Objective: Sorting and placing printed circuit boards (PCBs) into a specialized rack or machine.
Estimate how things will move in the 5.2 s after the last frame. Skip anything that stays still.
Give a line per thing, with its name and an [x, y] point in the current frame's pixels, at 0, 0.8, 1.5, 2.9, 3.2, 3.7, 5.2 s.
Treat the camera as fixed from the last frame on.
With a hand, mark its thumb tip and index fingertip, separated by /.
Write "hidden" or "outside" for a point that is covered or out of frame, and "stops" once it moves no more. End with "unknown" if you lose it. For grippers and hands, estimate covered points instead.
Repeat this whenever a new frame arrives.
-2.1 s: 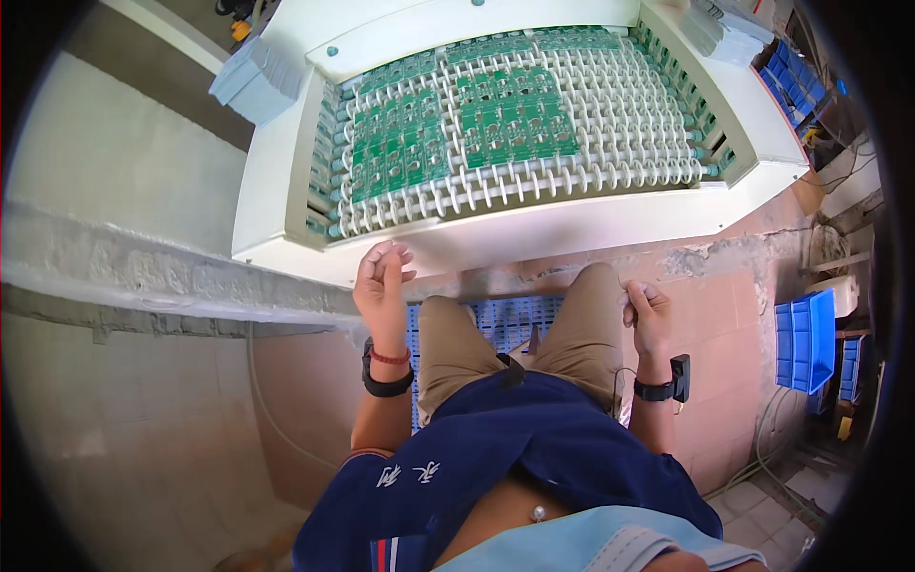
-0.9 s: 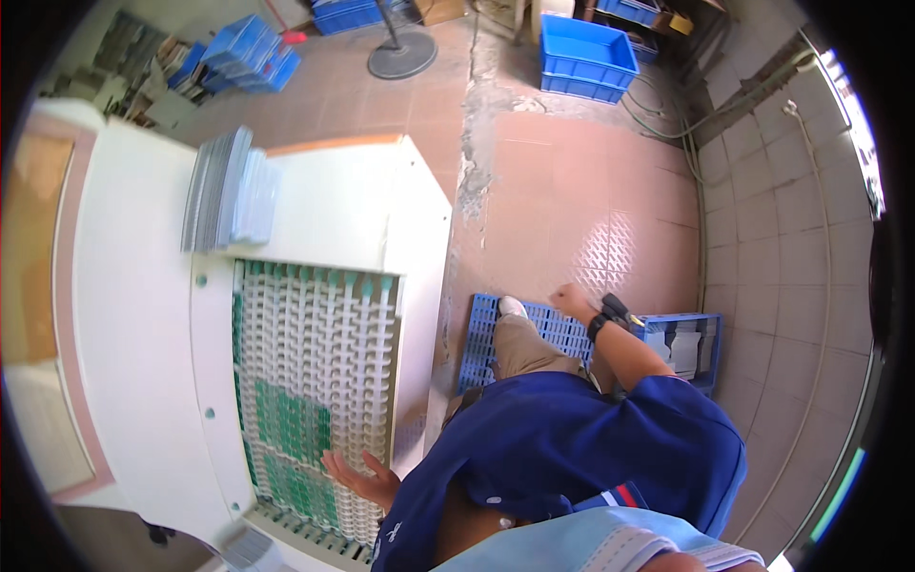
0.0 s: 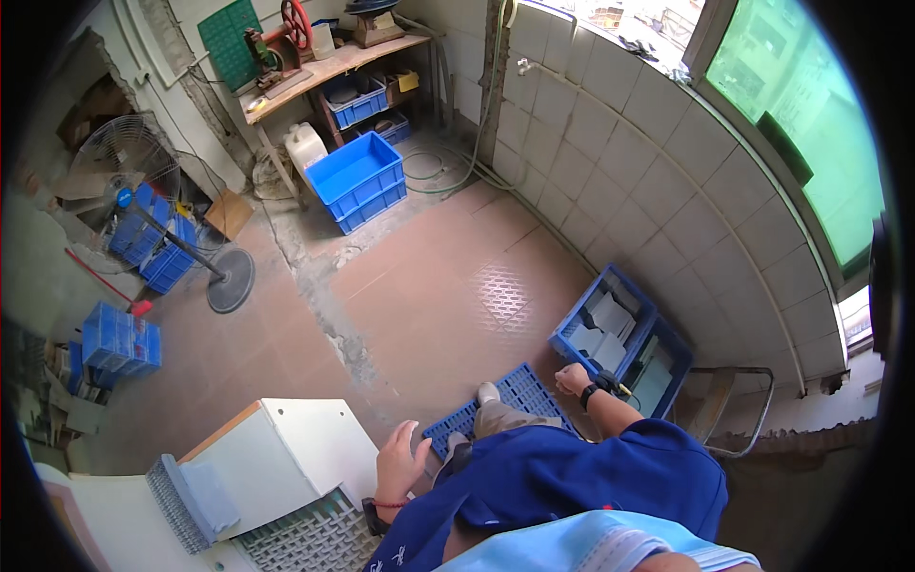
left hand: [427, 441]/[412, 423] [488, 310]/[482, 294] [487, 212]/[488, 203] [702, 161]/[711, 150] stops
right hand: [557, 377]/[559, 385] [596, 374]/[594, 376] [570, 332]/[566, 336] [617, 365]/[613, 364] [619, 379]/[614, 378] [628, 375]/[633, 382] [630, 376]/[632, 380]

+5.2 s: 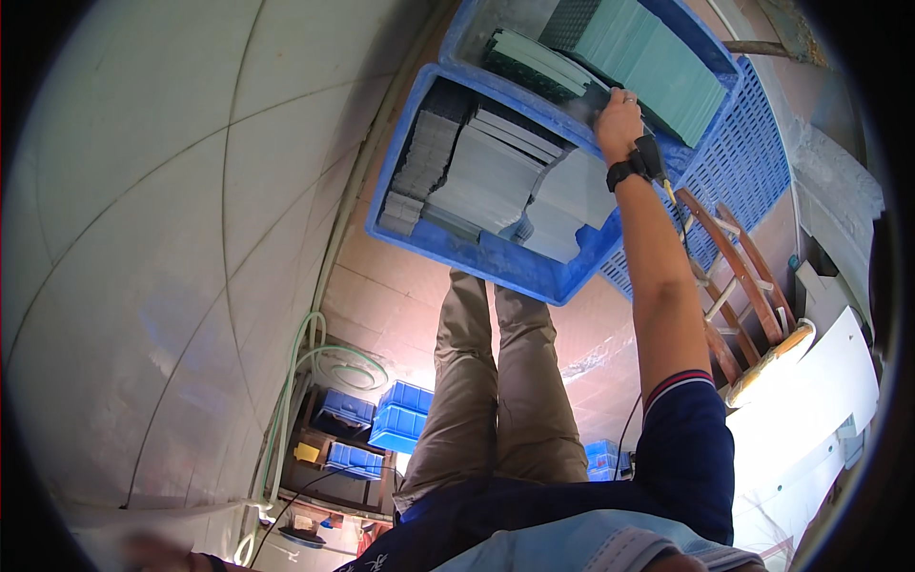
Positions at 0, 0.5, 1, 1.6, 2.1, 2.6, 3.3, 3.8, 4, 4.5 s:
stack of green circuit boards: [543, 69] [542, 75] [524, 67] [515, 57] [518, 56] [538, 56] [674, 447] [637, 556] [659, 569] outside
right hand: [612, 105]/[616, 91] [603, 99]/[604, 102] [540, 80]/[552, 67] [521, 72]/[538, 38] [525, 73]/[539, 37] [558, 86]/[568, 62] [679, 449]/[689, 403] [627, 561]/[647, 536] [644, 567]/[665, 548] [670, 567]/[678, 567]

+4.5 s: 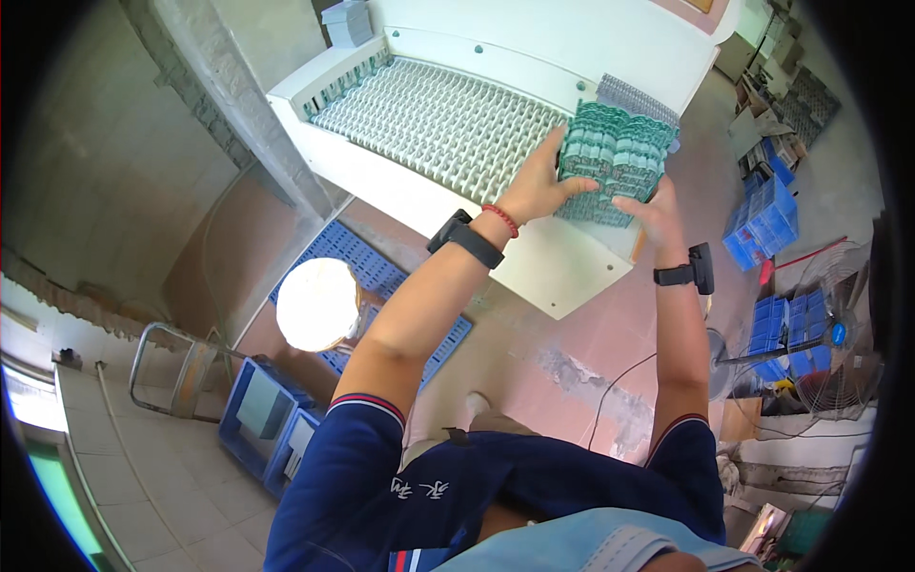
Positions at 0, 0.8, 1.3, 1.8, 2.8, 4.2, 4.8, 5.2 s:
stack of green circuit boards: [612, 164] [621, 168] [606, 187] [558, 232] hidden hidden hidden hidden
left hand: [598, 185]/[580, 131] [617, 187]/[579, 171] [455, 288]/[440, 279] [364, 446]/[367, 448] [345, 527]/[350, 525] [348, 519]/[350, 519] stops
right hand: [617, 198]/[627, 157] [628, 194]/[625, 167] [629, 188]/[631, 185] [459, 318]/[460, 312] [338, 453]/[342, 447] [301, 457]/[285, 447] [328, 446]/[311, 440] [324, 442]/[309, 438]

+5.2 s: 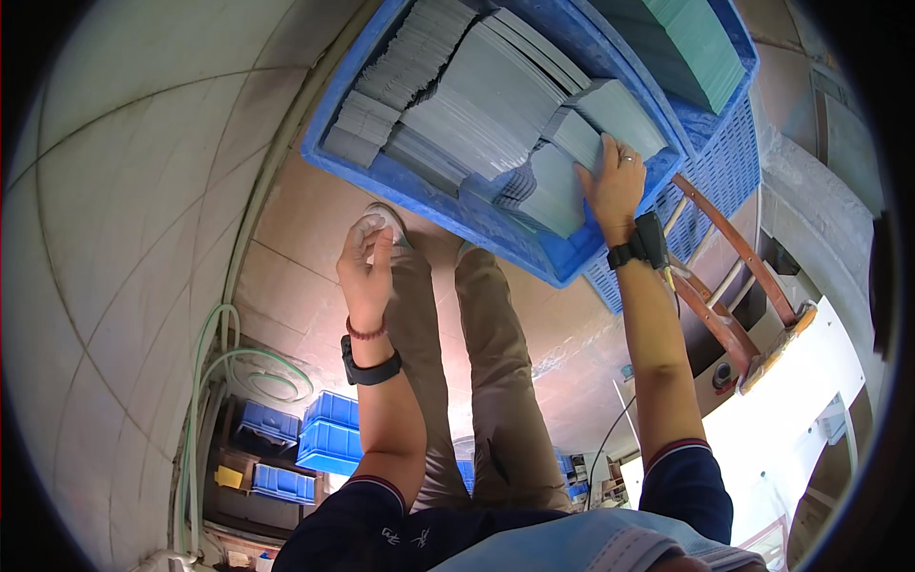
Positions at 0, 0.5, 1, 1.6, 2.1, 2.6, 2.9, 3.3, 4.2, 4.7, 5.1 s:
stack of pale blue circuit boards: [576, 140] [576, 140] [599, 149] [434, 284] [398, 314] [410, 304] [408, 307] [401, 309] [369, 562] outside hidden
stack of pale blue circuit boards: [618, 116] [618, 116] [618, 116] [618, 116] [607, 114] [606, 114] [598, 118] [610, 124] [665, 431] [670, 540] [664, 538]
left hand: [387, 232]/[381, 221] [394, 228]/[387, 218] [405, 226]/[395, 212] [385, 259]/[423, 241] [361, 265]/[380, 260] [369, 267]/[392, 253] [369, 267]/[392, 253] [358, 270]/[381, 255] outside/[373, 561] unknown
right hand: [585, 168]/[607, 137] [581, 167]/[603, 135] [623, 191]/[647, 154] [475, 349]/[513, 274] [598, 146]/[633, 107] [598, 138]/[636, 104] [603, 145]/[628, 102] [626, 162]/[647, 119] [666, 451]/[668, 418] [659, 552]/[670, 525] [650, 547]/[659, 530]

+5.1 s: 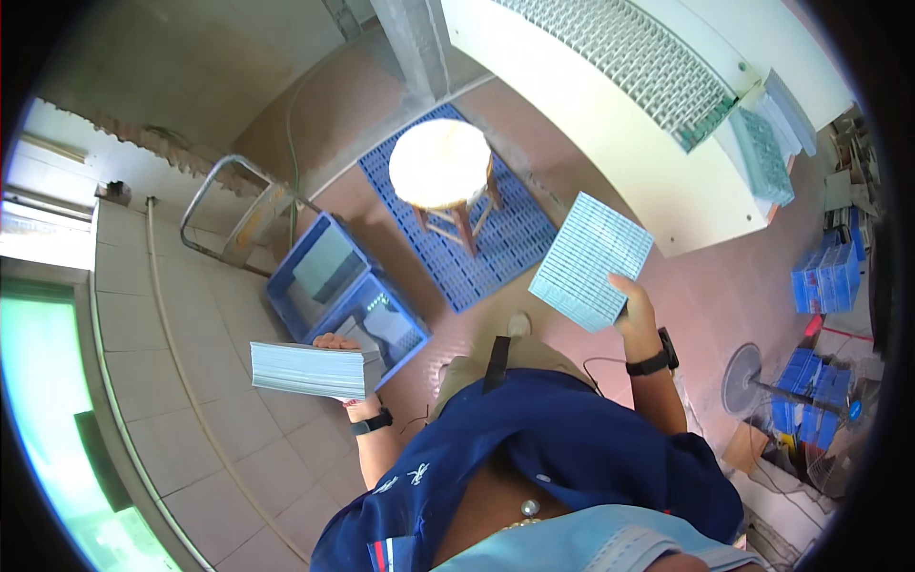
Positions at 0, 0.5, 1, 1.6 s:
stack of pale blue circuit boards: [312, 370] [311, 273] [316, 129] [281, 57]
stack of pale blue circuit boards: [590, 262] [621, 194] [598, 87] [624, 55]
left hand: [313, 350]/[317, 347] [317, 257]/[324, 249] [323, 119]/[334, 109] [256, 60]/[273, 59]
right hand: [614, 278]/[604, 261] [631, 218]/[618, 205] [627, 134]/[616, 129] [642, 96]/[629, 93]

